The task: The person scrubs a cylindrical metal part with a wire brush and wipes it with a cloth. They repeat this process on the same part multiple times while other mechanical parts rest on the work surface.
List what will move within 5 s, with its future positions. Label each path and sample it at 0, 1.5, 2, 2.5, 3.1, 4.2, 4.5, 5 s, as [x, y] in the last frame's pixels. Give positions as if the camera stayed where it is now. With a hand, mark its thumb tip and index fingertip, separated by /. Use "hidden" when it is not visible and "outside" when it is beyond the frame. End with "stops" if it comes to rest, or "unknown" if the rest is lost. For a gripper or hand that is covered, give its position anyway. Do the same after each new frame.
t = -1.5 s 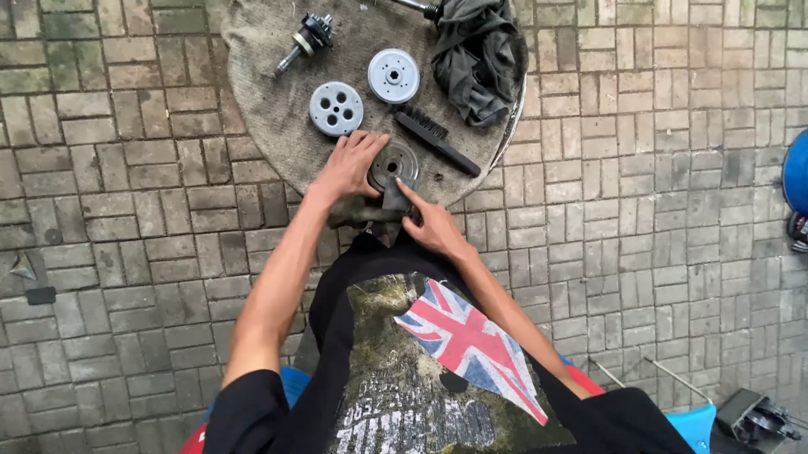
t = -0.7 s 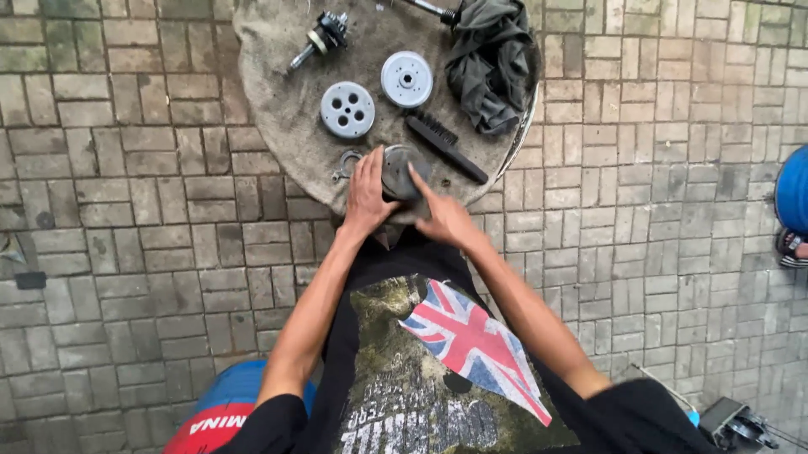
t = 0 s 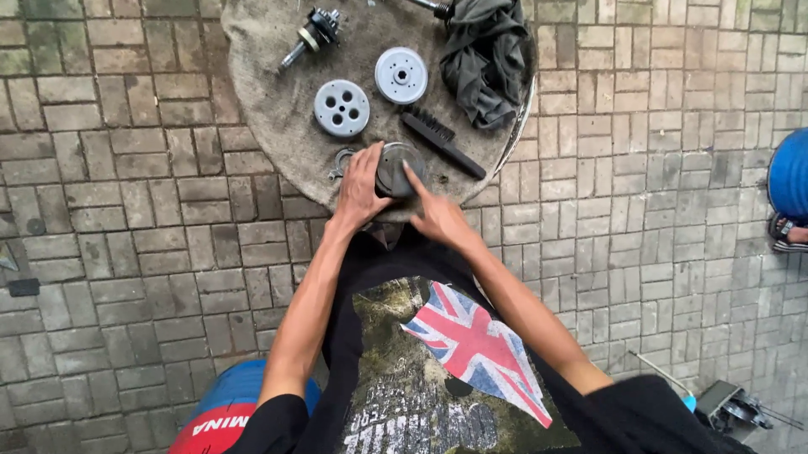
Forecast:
small grey sandpaper piece: [405, 173] [401, 164] [410, 175] [412, 179] [414, 184] [400, 168] [414, 188] [413, 182]

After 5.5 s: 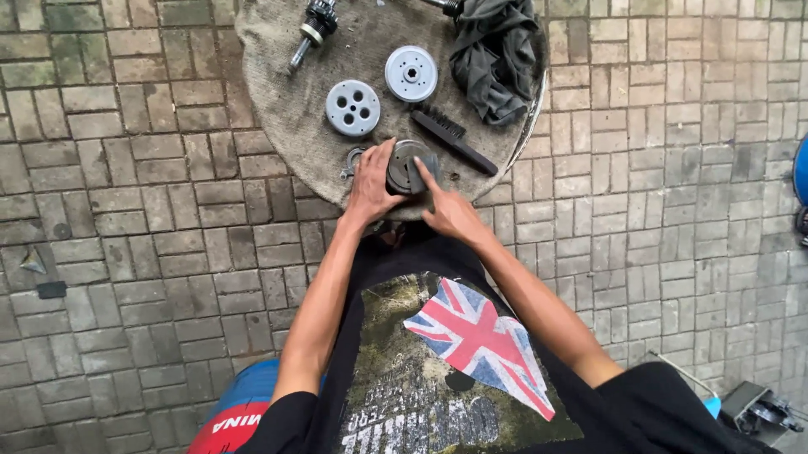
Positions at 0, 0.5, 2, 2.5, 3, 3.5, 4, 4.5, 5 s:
small grey sandpaper piece: [423, 170] [425, 170] [422, 159] [419, 157] [420, 158] [424, 156] [421, 156] [412, 153] [399, 160]
right hand: [425, 214]/[417, 160] [426, 210]/[420, 158] [422, 201]/[416, 146] [417, 204]/[416, 142] [421, 201]/[417, 145] [421, 198]/[421, 142] [417, 200]/[417, 141] [410, 201]/[407, 139] [402, 206]/[399, 144]

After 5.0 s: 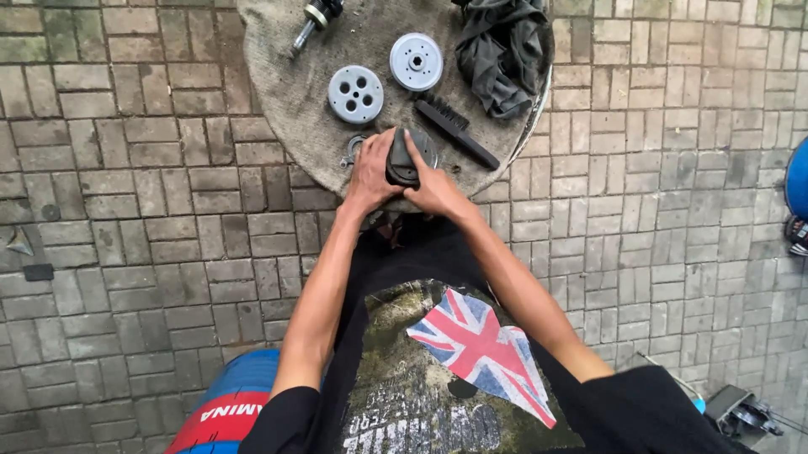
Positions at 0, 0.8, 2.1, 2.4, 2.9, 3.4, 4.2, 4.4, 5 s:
small grey sandpaper piece: [403, 148] [461, 169] [466, 169] [462, 170] [466, 169] [466, 169] hidden hidden hidden
dark grey wiping cloth: [500, 82] [500, 82] [500, 82] [500, 82] [501, 79] [534, 70] [485, 156] [483, 159] [485, 152]
right hand: [404, 195]/[403, 132] [462, 186]/[459, 154] [452, 177]/[476, 163] [469, 162]/[488, 149] [494, 82]/[502, 85] [591, 16]/[575, 25] [428, 187]/[422, 176] [429, 193]/[416, 179] [439, 181]/[424, 166]

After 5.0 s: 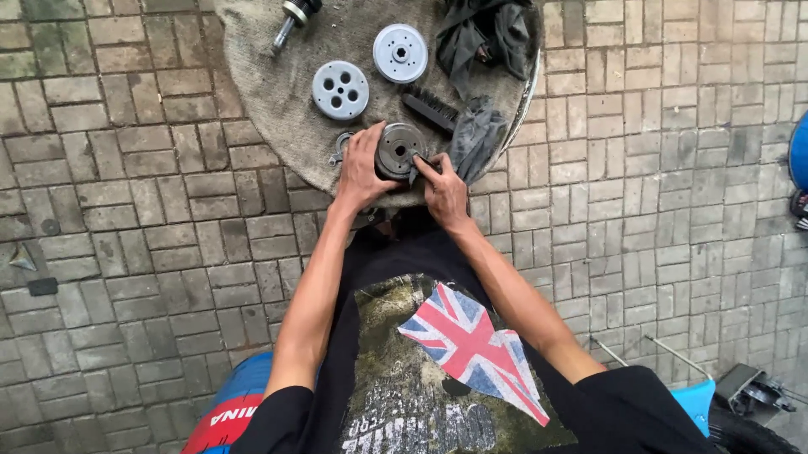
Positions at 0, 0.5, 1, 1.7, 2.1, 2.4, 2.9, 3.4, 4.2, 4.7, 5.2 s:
dark grey wiping cloth: [472, 139] [473, 142] [473, 147] [471, 150] [472, 157] [467, 158] [465, 160] [467, 163] [460, 170] stops
left hand: [404, 183]/[383, 123] [403, 183]/[384, 122] [405, 183]/[384, 122] [407, 182]/[384, 119] [406, 180]/[384, 118] [403, 180]/[384, 119] [402, 179]/[384, 117] [403, 181]/[384, 118] [391, 169]/[382, 119] [390, 165]/[381, 117] [389, 160]/[381, 119]
right hand: [428, 171]/[412, 157] [428, 175]/[413, 161] [431, 184]/[412, 164] [428, 180]/[413, 145] [430, 184]/[415, 145] [426, 174]/[411, 133] [428, 176]/[415, 136] [416, 176]/[404, 135] [398, 184]/[385, 145] [406, 181]/[387, 147] [406, 185]/[384, 154]

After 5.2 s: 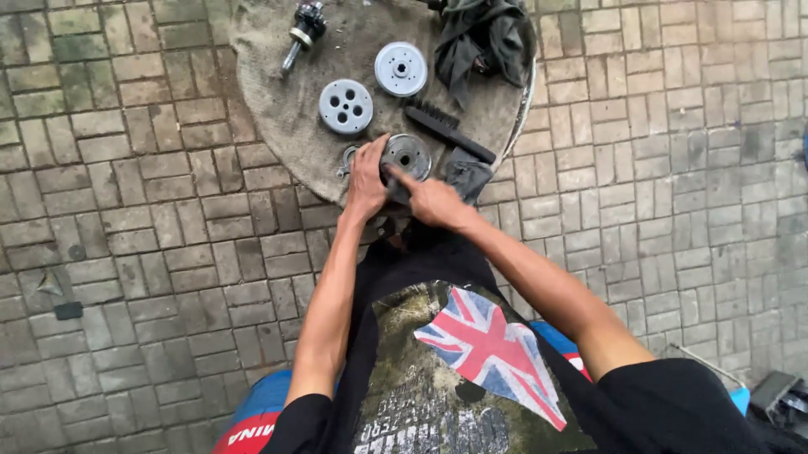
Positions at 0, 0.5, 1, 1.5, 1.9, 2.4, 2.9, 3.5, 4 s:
dark grey wiping cloth: [463, 177] [465, 175] [464, 180] [465, 182] [468, 187] [467, 183] [464, 179] [443, 222] [460, 207]
left hand: [395, 174]/[386, 135] [402, 185]/[387, 136] [397, 178]/[386, 137] [405, 184]/[388, 136] [401, 187]/[389, 134] [408, 193]/[387, 136] [422, 194]/[400, 150] [408, 172]/[410, 176] [456, 222]/[459, 216]
right hand: [412, 197]/[391, 169] [423, 192]/[396, 163] [415, 204]/[392, 175] [419, 205]/[401, 170] [417, 216]/[401, 181] [432, 196]/[417, 152] [457, 196]/[490, 131] [471, 268]/[475, 255] [465, 198]/[458, 186]

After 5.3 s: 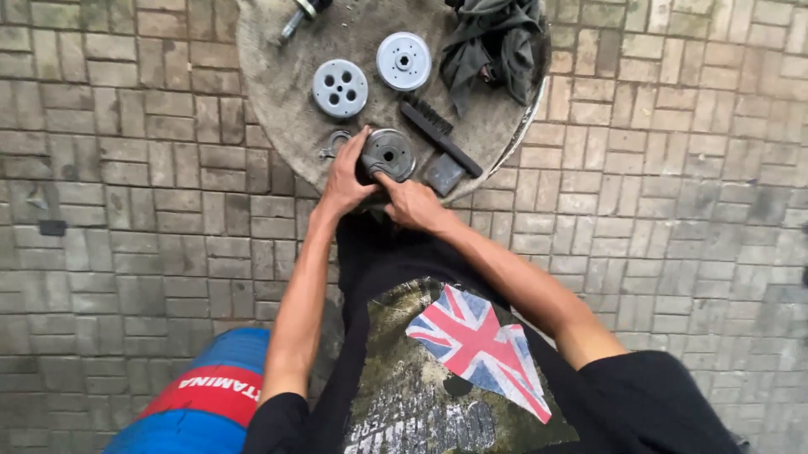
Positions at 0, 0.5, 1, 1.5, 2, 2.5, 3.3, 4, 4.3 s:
dark grey wiping cloth: [376, 170] [371, 173] [384, 176] [384, 171] [385, 178] [409, 147] [410, 169] [373, 160] [408, 162]
right hand: [388, 205]/[377, 173] [382, 210]/[373, 178] [391, 213]/[382, 181] [393, 210]/[386, 178] [395, 215]/[385, 183] [408, 187]/[407, 150] [413, 210]/[409, 176] [381, 199]/[373, 168] [404, 199]/[403, 161]

